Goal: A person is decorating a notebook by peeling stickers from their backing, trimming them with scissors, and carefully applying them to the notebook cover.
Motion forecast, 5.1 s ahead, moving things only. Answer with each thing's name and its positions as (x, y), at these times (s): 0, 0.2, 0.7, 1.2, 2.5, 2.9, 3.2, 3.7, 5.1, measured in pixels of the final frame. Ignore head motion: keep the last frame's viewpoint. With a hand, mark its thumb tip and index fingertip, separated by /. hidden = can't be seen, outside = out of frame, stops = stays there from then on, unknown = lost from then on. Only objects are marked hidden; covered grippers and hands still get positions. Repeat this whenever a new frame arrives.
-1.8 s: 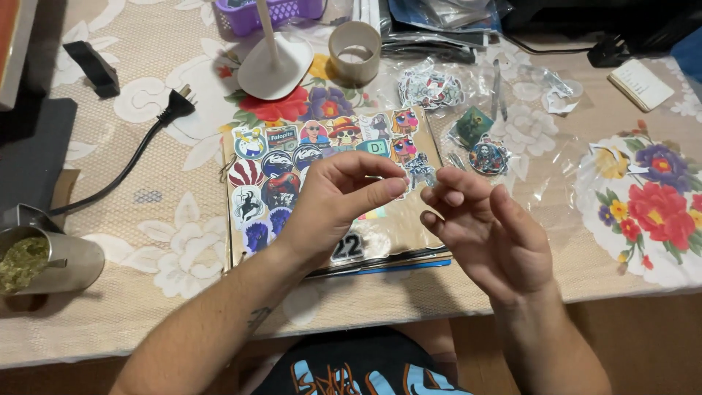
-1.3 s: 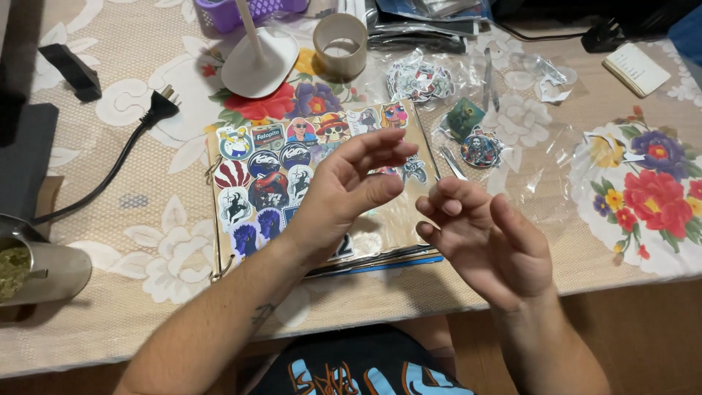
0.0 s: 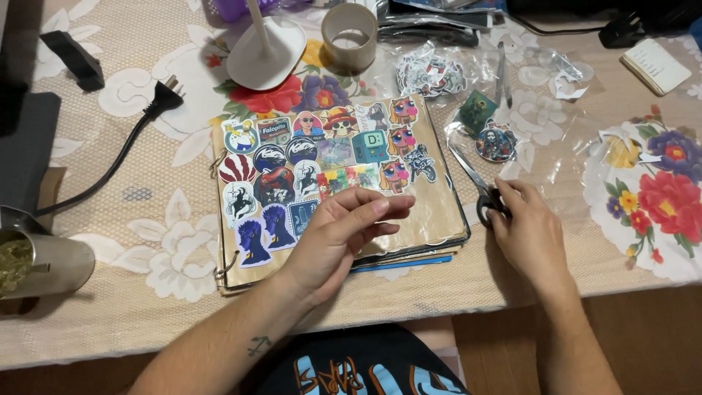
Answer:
black-handled scissors: (479, 188) (482, 191) (447, 278) (421, 270) (484, 188) hidden hidden hidden hidden
small piece of clear tape: (409, 202) (409, 203) (420, 195) (404, 196) (385, 191) (369, 180) (371, 174) (388, 179) (366, 218)
left hand: (386, 205)/(392, 205) (384, 209)/(387, 208) (393, 202)/(396, 199) (386, 202)/(386, 200) (380, 197)/(349, 158) (361, 184)/(341, 150) (356, 187)/(323, 140) (343, 190)/(299, 140) (363, 219)/(310, 165)
right hand: (492, 212)/(498, 180) (496, 220)/(500, 186) (422, 328)/(433, 294) (392, 305)/(407, 274) (493, 211)/(492, 206) (384, 184)/(383, 171) (383, 196)/(398, 164) (390, 181)/(395, 179) (375, 240)/(375, 217)

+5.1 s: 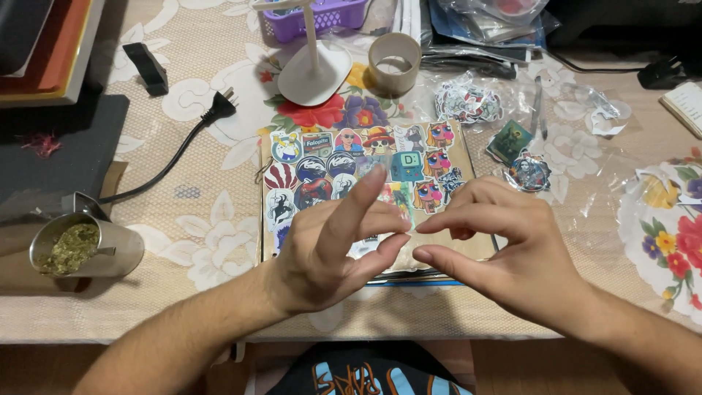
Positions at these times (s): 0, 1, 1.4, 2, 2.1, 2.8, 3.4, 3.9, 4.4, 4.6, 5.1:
black-handled scissors: hidden (504, 182) (504, 182) (504, 182) (504, 182) (518, 217) (523, 231) (461, 278) (454, 272) (454, 271) (454, 284)
small piece of clear tape: (412, 232) (415, 241) (426, 237) (431, 228) (430, 232) (420, 212) (421, 208) (435, 213) (428, 209) stops
left hand: (406, 232)/(374, 178) (409, 244)/(393, 151) (417, 249)/(390, 164) (422, 244)/(385, 160) (422, 241)/(385, 158) (416, 218)/(381, 143) (415, 213)/(382, 147) (427, 216)/(393, 150) (420, 213)/(386, 152) (419, 213)/(389, 154) (415, 212)/(391, 159)
right hand: (418, 253)/(419, 232) (444, 239)/(426, 238) (435, 242)/(434, 234) (435, 237)/(435, 231) (434, 236)/(435, 234) (513, 255)/(519, 230) (533, 265)/(527, 241) (430, 311)/(449, 290) (424, 302)/(445, 289) (425, 301)/(446, 290) (425, 314)/(435, 295)

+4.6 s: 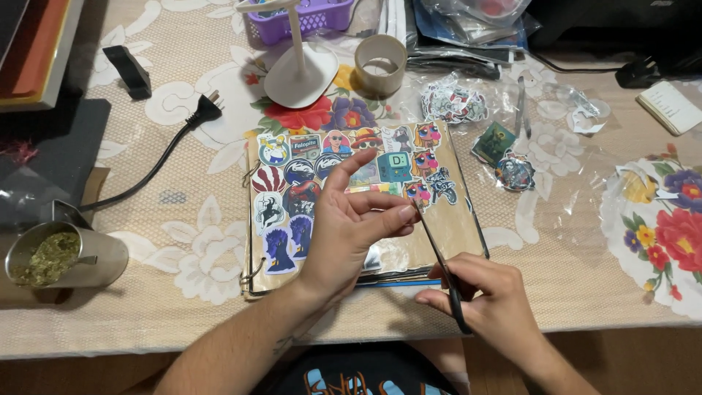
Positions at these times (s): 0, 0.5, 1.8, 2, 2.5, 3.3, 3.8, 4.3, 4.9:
black-handled scissors: (444, 270) (444, 283) (460, 280) (461, 284) (514, 231) (507, 239) stops
clear plastic bag: (570, 202) (570, 202) (570, 202) (570, 202) (570, 202) (570, 202) (570, 202) (575, 208) (554, 200)
left hand: (408, 213)/(377, 155) (405, 212)/(379, 160) (409, 218)/(390, 156) (410, 216)/(385, 157) (395, 235)/(398, 197) (381, 241)/(375, 194) (379, 238)/(368, 188) (459, 199)/(495, 140) (477, 174)/(550, 129)
right hand: (416, 301)/(437, 290) (416, 314)/(426, 295) (514, 306)/(471, 327) (510, 317)/(468, 333) (501, 266)/(515, 233) (624, 212)/(653, 208) (607, 208)/(638, 198) (634, 202)/(612, 180) (501, 201)/(514, 181)

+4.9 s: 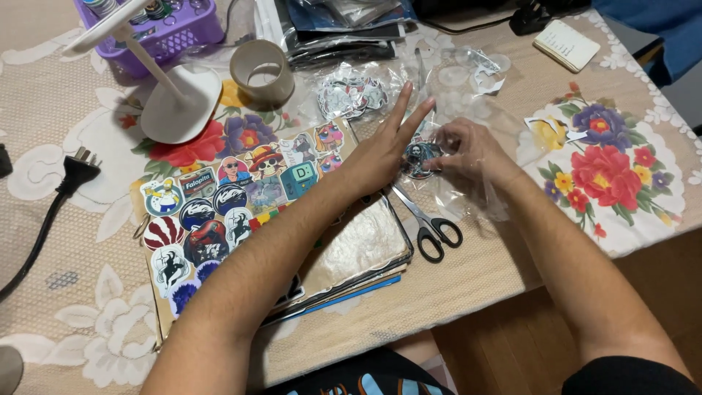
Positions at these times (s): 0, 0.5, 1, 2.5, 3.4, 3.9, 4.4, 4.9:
round dark portrait sticker: (422, 157) (464, 152) (466, 273) (291, 274) (314, 263) (314, 264) (312, 268) (319, 269)
clear plastic bag: (469, 165) (481, 167) (484, 176) stops
left hand: (386, 159)/(433, 100) (388, 160)/(415, 92) (347, 264)/(297, 222) (239, 277)/(46, 236) (271, 286)/(233, 224) (272, 286)/(232, 225) (257, 300)/(210, 213) (270, 289)/(226, 201)
right hand: (423, 177)/(432, 152) (472, 154)/(475, 146) (501, 291)/(494, 281) (309, 267)/(308, 253) (320, 266)/(315, 228) (328, 266)/(317, 267) (343, 260)/(328, 257) (546, 183)/(545, 166)

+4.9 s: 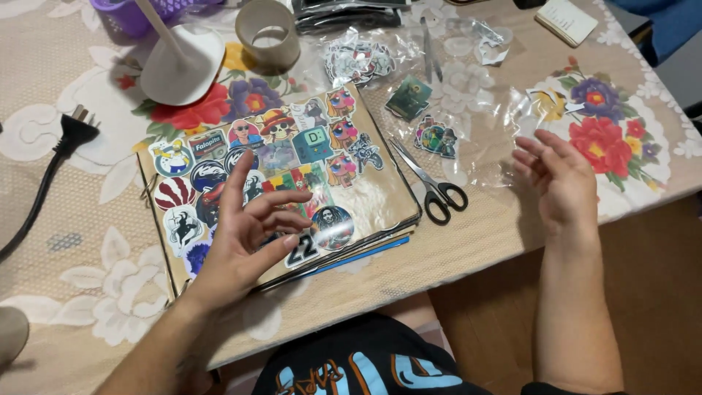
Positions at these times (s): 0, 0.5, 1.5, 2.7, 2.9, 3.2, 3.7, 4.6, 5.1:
green cartoon character sticker: (437, 138) (437, 138) (437, 139) (345, 239) (315, 259) (297, 252) (230, 262) (247, 266) (244, 267)
clear plastic bag: (491, 140) (491, 140) (496, 125) (482, 157) stops
left hand: (295, 236)/(249, 149) (422, 177)/(407, 75) (405, 123)/(438, 48) (335, 260)/(332, 217) (304, 271)/(307, 252) (284, 264)/(250, 264) (208, 273)/(45, 220) (247, 307)/(210, 281) (253, 311)/(198, 272)
right hand: (552, 145)/(550, 131) (548, 130)/(551, 123) (450, 133)/(448, 118) (384, 245)/(372, 239) (341, 341)/(338, 259) (327, 336)/(324, 255) (253, 261)/(249, 241) (260, 263)/(255, 243) (281, 264)/(276, 257)

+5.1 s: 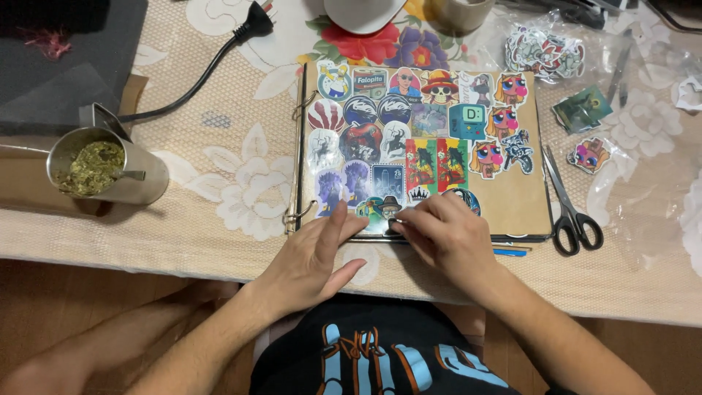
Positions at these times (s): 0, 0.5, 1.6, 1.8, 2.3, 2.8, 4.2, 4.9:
green cartoon character sticker: (380, 215) (386, 211) hidden hidden (421, 212) (421, 212) hidden hidden
small piece of clear tape: hidden hidden (476, 202) (475, 199) (483, 217) (495, 229) (499, 230) (496, 240)
left hand: (361, 258)/(349, 203) (386, 279)/(389, 211) (404, 237)/(463, 213) (410, 228)/(444, 170) (467, 232)/(484, 250) (499, 238)/(506, 254) (489, 225)/(491, 221) (484, 243)/(482, 230)
right hand: (401, 226)/(399, 217) (384, 242)/(388, 224) (475, 206)/(474, 197) (485, 197)/(483, 202) (500, 218)/(491, 222) (496, 227)/(486, 232) (515, 237)/(514, 230) (525, 250)/(516, 238)

